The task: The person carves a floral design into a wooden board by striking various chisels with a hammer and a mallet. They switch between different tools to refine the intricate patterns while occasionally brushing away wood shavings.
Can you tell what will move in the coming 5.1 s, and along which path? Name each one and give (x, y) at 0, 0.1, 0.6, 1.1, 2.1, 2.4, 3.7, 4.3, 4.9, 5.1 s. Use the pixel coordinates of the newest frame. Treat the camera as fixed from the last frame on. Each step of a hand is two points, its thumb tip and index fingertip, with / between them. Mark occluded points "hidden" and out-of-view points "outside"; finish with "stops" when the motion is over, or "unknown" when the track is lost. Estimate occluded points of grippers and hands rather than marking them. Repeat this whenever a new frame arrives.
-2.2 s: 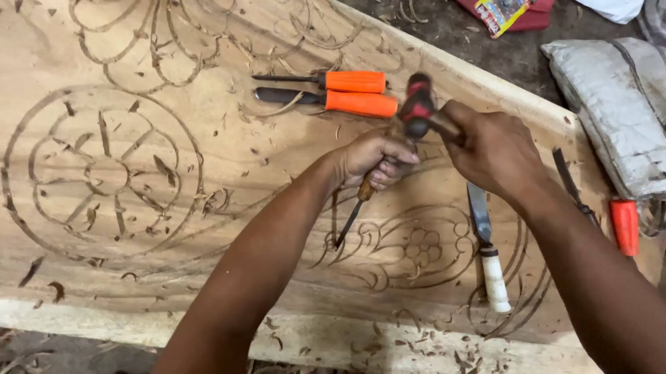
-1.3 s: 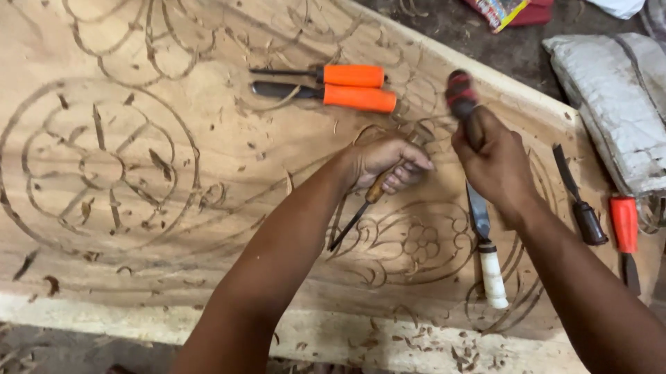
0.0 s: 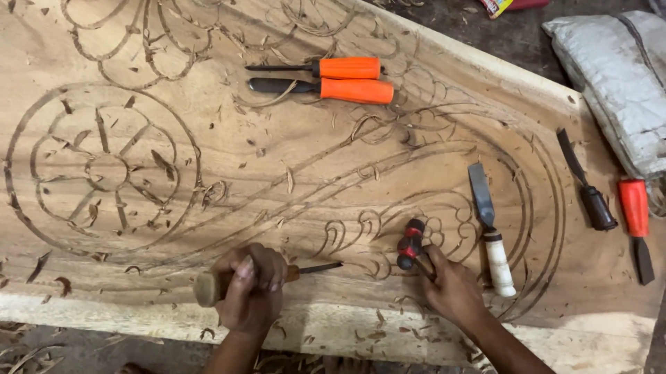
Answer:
red and black ball-peen hammer with wooden handle: (415, 252) (415, 251) (426, 235) (187, 334) (192, 229) (205, 202) (254, 137) (291, 89) (373, 88) (380, 134)
narrow chisel with brown wooden handle: (281, 275) (281, 277) (281, 288) (277, 272) (271, 247) (290, 243) (302, 217) (313, 202) (342, 198) (350, 206)
left hand: (246, 269)/(247, 281) (243, 273)/(245, 285) (251, 287)/(251, 306) (236, 297)/(262, 275) (263, 229)/(271, 250) (267, 214)/(265, 230) (287, 160)/(287, 179) (314, 154)/(312, 172) (355, 155)/(355, 167) (365, 161)/(363, 172)
right hand: (423, 272)/(426, 251) (424, 273)/(427, 253) (438, 256)/(425, 237) (216, 309)/(236, 292) (258, 204)/(235, 203) (276, 181)/(247, 186) (308, 139)/(280, 129) (334, 129)/(321, 119) (402, 134)/(390, 127) (430, 146)/(412, 141)

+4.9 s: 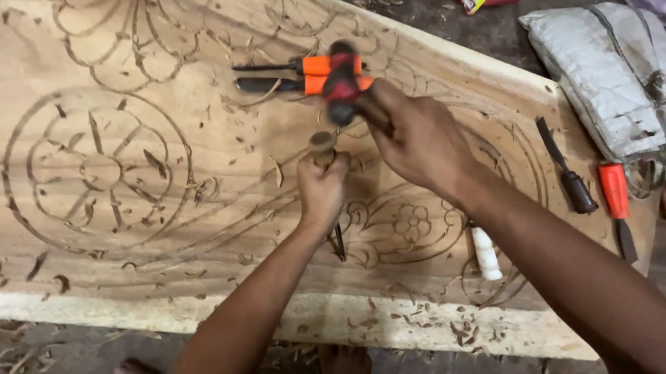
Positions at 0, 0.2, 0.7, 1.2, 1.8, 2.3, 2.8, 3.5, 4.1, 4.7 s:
red and black ball-peen hammer with wooden handle: (354, 96) (365, 139) (439, 125) (461, 168) (489, 213) (502, 259) (549, 311) (504, 351) (449, 326) (414, 316)
narrow chisel with brown wooden handle: (332, 203) (340, 210) (364, 205) (406, 196) (447, 217) (462, 251) (473, 287) (470, 329) (329, 208) (301, 297)
left hand: (343, 160)/(342, 172) (353, 166)/(351, 176) (389, 167)/(381, 180) (434, 194)/(430, 194) (455, 229)/(447, 233) (469, 268)/(469, 266) (475, 311)/(457, 306) (462, 346)/(450, 343) (362, 186)/(354, 195) (325, 313)/(336, 306)
right hand: (384, 138)/(373, 132) (412, 148)/(395, 144) (440, 155)/(434, 155) (475, 190)/(472, 174) (491, 238)/(490, 223) (496, 270)/(501, 270) (499, 312)/(504, 313) (476, 350)/(495, 339) (437, 339)/(445, 324) (411, 336)/(417, 324)

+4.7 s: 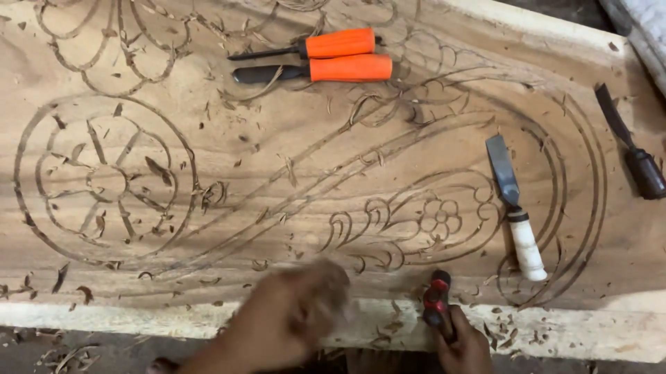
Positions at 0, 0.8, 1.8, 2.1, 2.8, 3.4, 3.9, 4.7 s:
red and black ball-peen hammer with wooden handle: (439, 308) (438, 306) (448, 290) (469, 271) (182, 291) (236, 202) (274, 147) (407, 91)
narrow chisel with brown wooden handle: (304, 310) (277, 278) (273, 286) (272, 286) (251, 279) (293, 244) (315, 227) (362, 206)
left hand: (331, 329)/(343, 321) (233, 270)/(241, 284) (224, 280)/(229, 301) (236, 272)/(237, 293) (240, 259)/(237, 244) (277, 197)/(278, 210) (318, 171)/(317, 184) (395, 165)/(397, 172)
right hand: (435, 328)/(443, 316) (434, 329)/(444, 316) (445, 314)/(451, 301) (457, 289)/(466, 261) (216, 252)/(190, 251) (304, 180)/(273, 173) (330, 132)/(308, 133) (433, 136)/(419, 127)

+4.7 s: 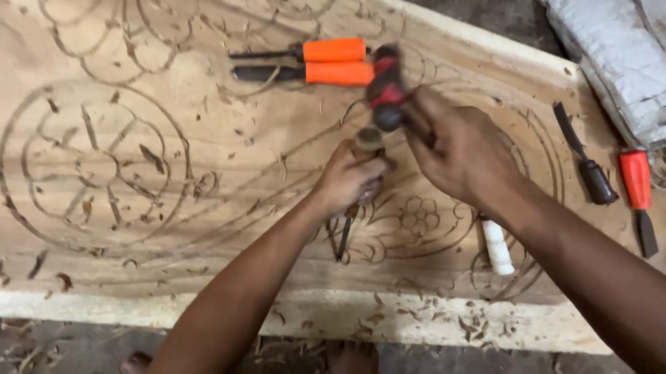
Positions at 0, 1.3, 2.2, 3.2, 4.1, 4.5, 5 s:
red and black ball-peen hammer with wooden handle: (399, 100) (449, 186) (355, 203) (135, 307) (63, 236) (132, 218) (149, 206)
narrow chisel with brown wooden handle: (355, 202) (302, 204) (228, 279) hidden (185, 254) (240, 249) (249, 238)
left hand: (385, 166)/(386, 173) (321, 150)/(324, 153) (177, 273)/(186, 292) (203, 309)/(203, 311) (238, 234)/(205, 222) (209, 223)/(214, 227) (225, 209)/(224, 223)
right hand: (419, 138)/(407, 130) (456, 204)/(458, 179) (380, 218)/(364, 197) (148, 262)/(160, 263) (122, 215)/(102, 217) (181, 194)/(152, 189) (190, 183)/(196, 172)

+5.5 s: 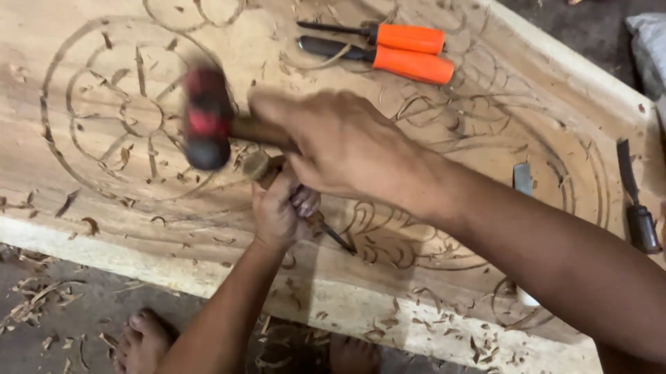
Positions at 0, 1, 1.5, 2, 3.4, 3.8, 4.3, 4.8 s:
red and black ball-peen hammer with wooden handle: (237, 125) (300, 110) (322, 97) (452, 192) outside outside outside outside
narrow chisel with brown wooden handle: (307, 213) (333, 208) (341, 203) (354, 164) (502, 296) (498, 295) (517, 329) (499, 358)
left hand: (293, 167)/(296, 176) (336, 156)/(333, 166) (352, 156)/(358, 157) (416, 142)/(394, 152) (590, 314)/(564, 310) (575, 321)/(550, 316) (530, 361)/(545, 330) outside/(512, 371)
right hand: (278, 123)/(250, 119) (350, 119)/(324, 111) (384, 116)/(358, 108) (451, 220)/(454, 203) outside outside outside outside

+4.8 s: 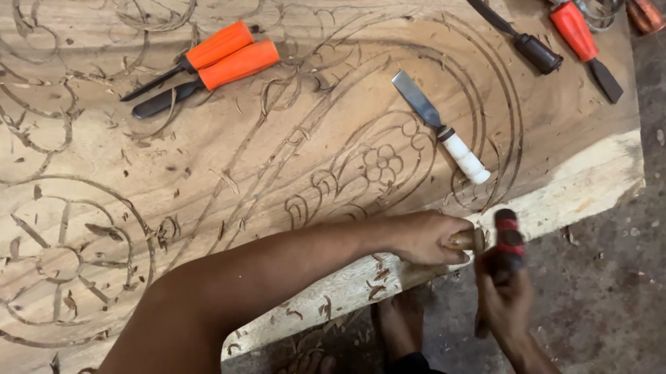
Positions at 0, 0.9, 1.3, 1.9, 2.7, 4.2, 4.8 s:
red and black ball-peen hammer with wooden handle: (506, 258) (437, 268) (414, 255) (403, 253) (409, 246) (327, 225) outside
narrow chisel with brown wooden handle: (450, 241) (283, 215) (229, 179) (182, 274) (195, 274) (187, 309) hidden
left hand: (462, 265)/(468, 243) (325, 244)/(307, 244) (313, 198)/(288, 188) (245, 277)/(252, 269) (155, 278)/(172, 284) (152, 336)/(171, 336) (205, 341)/(213, 347)
right hand: (482, 268)/(488, 258) (431, 284)/(436, 278) (414, 276)/(416, 258) (406, 273)/(407, 258) (413, 265)/(417, 251) (352, 240)/(323, 208) (109, 327)/(81, 319)

